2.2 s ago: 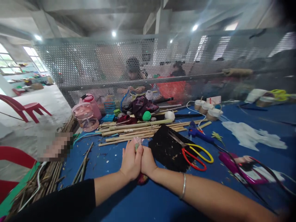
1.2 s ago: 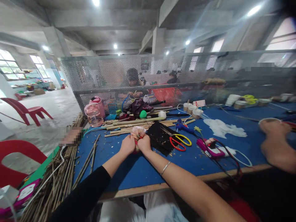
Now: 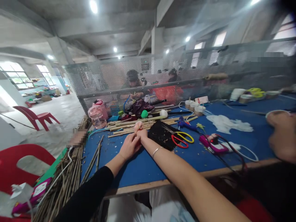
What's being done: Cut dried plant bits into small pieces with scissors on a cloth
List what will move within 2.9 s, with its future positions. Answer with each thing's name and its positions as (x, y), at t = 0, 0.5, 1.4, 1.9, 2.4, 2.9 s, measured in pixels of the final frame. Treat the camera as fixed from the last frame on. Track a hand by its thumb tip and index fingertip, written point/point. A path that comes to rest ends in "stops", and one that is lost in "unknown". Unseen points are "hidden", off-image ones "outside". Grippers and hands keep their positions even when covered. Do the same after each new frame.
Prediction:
red patterned fabric-wrapped ball: (138, 139) (137, 139) (135, 141) (136, 141) (137, 150) (131, 142)
left hand: (139, 146)/(139, 137) (135, 132)/(137, 135) (139, 145)/(137, 140) (132, 135)/(134, 140) (135, 136)/(137, 137) (126, 125)/(128, 127)

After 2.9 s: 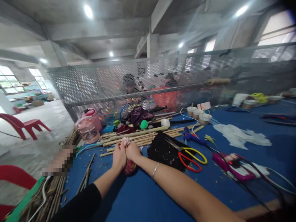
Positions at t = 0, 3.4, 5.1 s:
red patterned fabric-wrapped ball: (130, 164) (123, 147) hidden
left hand: (123, 142)/(125, 144) (133, 149)/(131, 155) unknown
right hand: (123, 145)/(124, 148) (136, 153)/(138, 152) (152, 141)/(145, 149)

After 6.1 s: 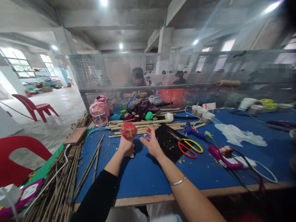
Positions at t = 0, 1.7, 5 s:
red patterned fabric-wrapped ball: hidden (146, 138) (139, 140)
right hand: (141, 138)/(146, 129) (138, 145)/(138, 141) (141, 142)/(141, 139)

